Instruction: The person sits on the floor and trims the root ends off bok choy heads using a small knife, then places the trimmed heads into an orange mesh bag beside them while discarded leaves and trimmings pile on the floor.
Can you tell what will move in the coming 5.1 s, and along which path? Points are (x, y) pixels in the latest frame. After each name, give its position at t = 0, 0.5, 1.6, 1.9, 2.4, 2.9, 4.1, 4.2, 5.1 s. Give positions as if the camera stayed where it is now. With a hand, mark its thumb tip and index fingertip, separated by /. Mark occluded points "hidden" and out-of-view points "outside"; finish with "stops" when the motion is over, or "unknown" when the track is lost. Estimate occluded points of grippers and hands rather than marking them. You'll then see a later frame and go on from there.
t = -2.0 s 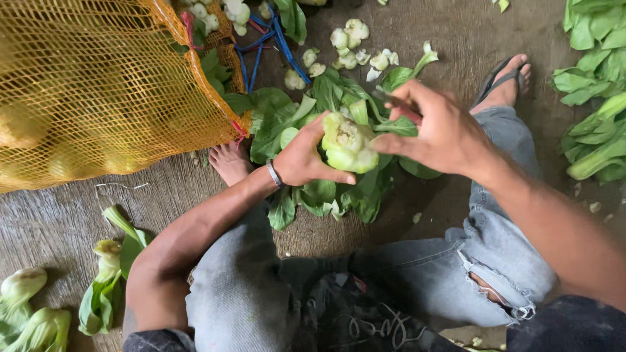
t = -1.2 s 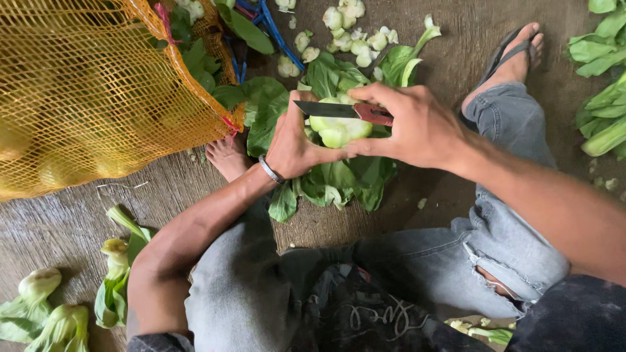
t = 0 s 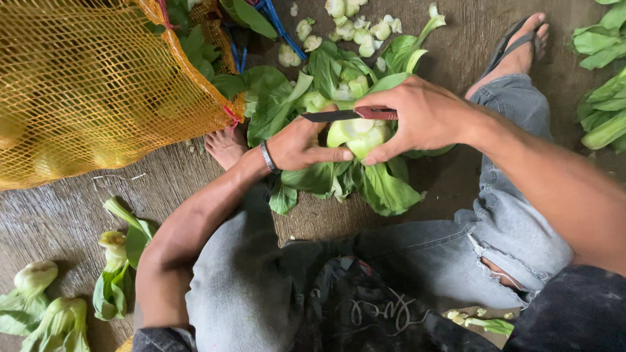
red-handled knife: (354, 114) (363, 129) (352, 116) (353, 120) (340, 122) (411, 18) hidden hidden (424, 169)
bok choy head: (358, 137) (377, 156) (323, 90) (331, 101) (320, 102) (321, 125) (367, 183) (482, 85) hidden
orange mesh bag: (103, 93) (103, 93) (103, 93) (103, 93) (103, 93) (103, 93) (103, 93) (103, 93) (64, 164)
left hand: (350, 160)/(351, 116) (337, 151)/(336, 140) (344, 122)/(304, 59) (349, 132)/(314, 72) (339, 128)/(306, 77) (345, 150)/(311, 95) (319, 159)/(321, 132) (311, 151)/(312, 126) (226, 142)/(217, 122)
right hand: (373, 162)/(367, 112) (389, 180)/(365, 124) (360, 126)/(382, 102) (355, 129)/(384, 109) (344, 129)/(380, 111) (418, 30)/(441, 36) (420, 157)/(394, 149) (560, 101)/(511, 88) (410, 174)/(402, 158)

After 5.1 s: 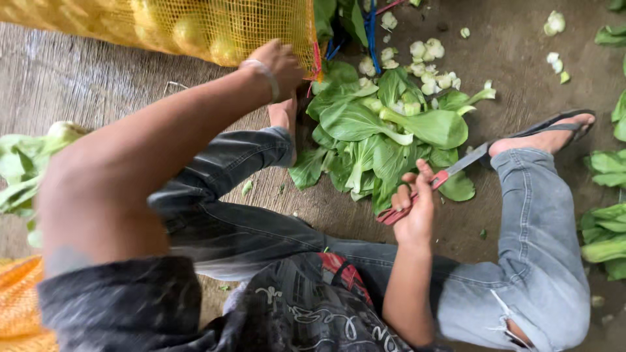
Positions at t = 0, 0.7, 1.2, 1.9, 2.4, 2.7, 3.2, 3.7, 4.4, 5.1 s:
red-handled knife: (437, 180) (417, 166) (406, 169) (432, 183) (448, 190) (435, 170) (413, 156) (408, 162) (429, 162) (436, 187)
small bok choy head: hidden hidden hidden hidden (384, 147) (405, 135) (398, 141) (394, 151) (385, 164) (397, 178)
large bok choy head: hidden hidden (352, 33) (385, 84) stops
orange mesh bag: (186, 27) (257, 19) stops
left hand: (291, 91)/(291, 75) (285, 23)/outside (333, 34)/(338, 7) (334, 130)/(340, 102) (391, 152)/(394, 135) (399, 142)/(412, 126) (395, 172)/(405, 150) (388, 176)/(398, 166) (380, 186)/(389, 172) (401, 160)/(401, 137)
right hand: (424, 179)/(422, 166) (399, 168)/(397, 157) (391, 170)/(388, 159) (415, 176)/(416, 169) (432, 182)/(432, 174) (428, 170)/(434, 163) (406, 157)/(428, 153) (402, 165)/(425, 161) (431, 164)/(444, 167) (410, 178)/(429, 177)

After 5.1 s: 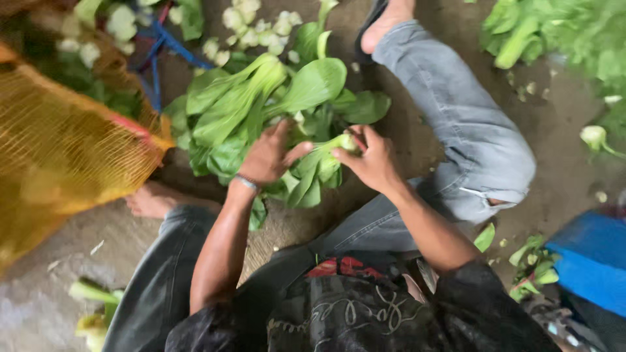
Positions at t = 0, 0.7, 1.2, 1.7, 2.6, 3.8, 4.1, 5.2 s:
red-handled knife: (357, 142) outside (358, 99) (355, 103) (339, 117) (311, 148) (313, 149) (317, 146)
large bok choy head: (235, 96) (254, 86) (315, 115) (304, 128) (308, 135) (291, 144) (294, 143) (287, 127)
left hand: (312, 145)/(294, 121) (285, 86)/(253, 46) (321, 118)/(300, 74) (320, 160)/(297, 86) (324, 157)/(299, 100) (307, 169)/(303, 128) (307, 165)/(310, 136) (316, 148)/(291, 102)
right hand: (332, 154)/(345, 136) outside (347, 116)/(339, 107) (345, 116)/(330, 113) (321, 148)/(344, 124) (319, 150)/(318, 124) (321, 142)/(322, 125) (316, 154)/(333, 137)

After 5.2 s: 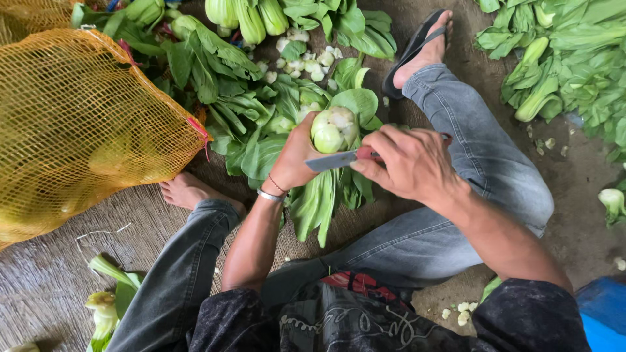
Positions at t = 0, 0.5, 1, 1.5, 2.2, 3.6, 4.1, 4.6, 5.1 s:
red-handled knife: (354, 156) (362, 134) (338, 149) (336, 158) (416, 129) outside (548, 149) (539, 117) (542, 105)
plump bok choy head: hidden hidden hidden hidden hidden hidden hidden (215, 59) (208, 74)
left hand: (350, 161)/(333, 118) (347, 156)/(329, 122) (349, 163)/(337, 126) (348, 170)/(340, 123) (342, 157)/(330, 118) (287, 118)/(263, 92) (249, 105)/(224, 96) (227, 72)/(206, 51) (225, 74)/(203, 66)
right hand: (353, 163)/(370, 151) (370, 131)/(380, 131) (357, 154)/(379, 148) (362, 151)/(387, 146) (426, 122)/(397, 149) (622, 53)/(601, 47) (596, 124)/(596, 138) (548, 86)/(540, 81) (545, 85)/(540, 80)

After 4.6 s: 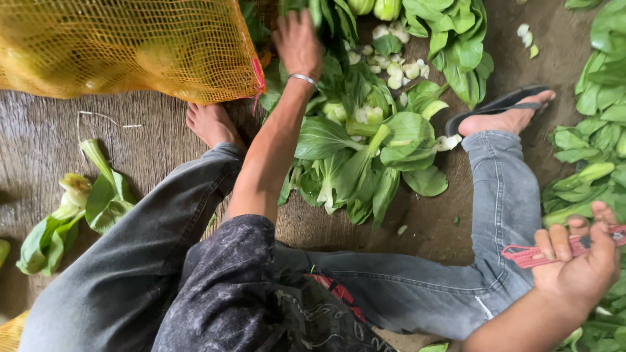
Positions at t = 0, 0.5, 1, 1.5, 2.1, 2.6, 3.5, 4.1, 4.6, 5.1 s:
red-handled knife: (577, 246) (583, 235) (576, 219) (458, 194) (468, 185) (426, 195) (429, 171) (451, 180) (453, 154) (434, 145)
plump bok choy head: (308, 15) (294, 25) (307, 39) (421, 138) (408, 167) (393, 156) (387, 194) (408, 170) (364, 171) (395, 162)
left hand: (312, 33)/(304, 2) (310, 35)/(294, 15) (317, 42)/(290, 5) (414, 182)/(400, 99) (398, 199)/(411, 134) (385, 194)/(396, 132) (383, 228)/(403, 173) (397, 200)/(406, 142) (371, 122)/(408, 147) (390, 172)/(399, 142)
right hand: (604, 225)/(599, 215) (598, 219)/(596, 213) (556, 206)/(553, 193) (421, 191)/(458, 167) (446, 197)/(455, 181) (421, 205)/(441, 182) (443, 180)/(454, 189) (412, 197)/(442, 159) (429, 149)/(428, 143) (398, 169)/(418, 149)

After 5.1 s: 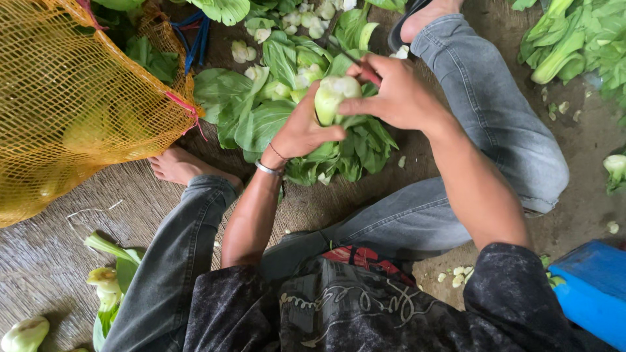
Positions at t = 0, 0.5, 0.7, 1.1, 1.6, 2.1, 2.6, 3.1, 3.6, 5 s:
red-handled knife: (360, 66) (365, 92) (384, 85) (367, 116) (346, 127) (344, 135) (356, 125) (363, 118) hidden (418, 88)
plump bok choy head: (337, 103) (328, 113) (328, 108) (319, 106) (327, 113) (324, 123) (332, 108) (340, 143) hidden hidden
orange mesh bag: (78, 103) (78, 103) (78, 103) (78, 103) (78, 103) (78, 103) (78, 103) (78, 103) (92, 125) (31, 179)
left hand: (338, 115)/(336, 82) (335, 143)/(335, 89) (328, 142)/(335, 90) (328, 150)/(334, 97) (337, 151)/(340, 109) (330, 155)/(337, 109) (345, 138)/(343, 105) (306, 98)/(299, 86) (166, 78)/(144, 78) (104, 103)/(96, 129)
right hand: (339, 108)/(350, 78) (355, 133)/(364, 94) (368, 135)/(370, 97) (360, 135)/(374, 101) (342, 137)/(375, 120) (346, 137)/(378, 121) (388, 93)/(381, 88) (347, 139)/(331, 144) unknown

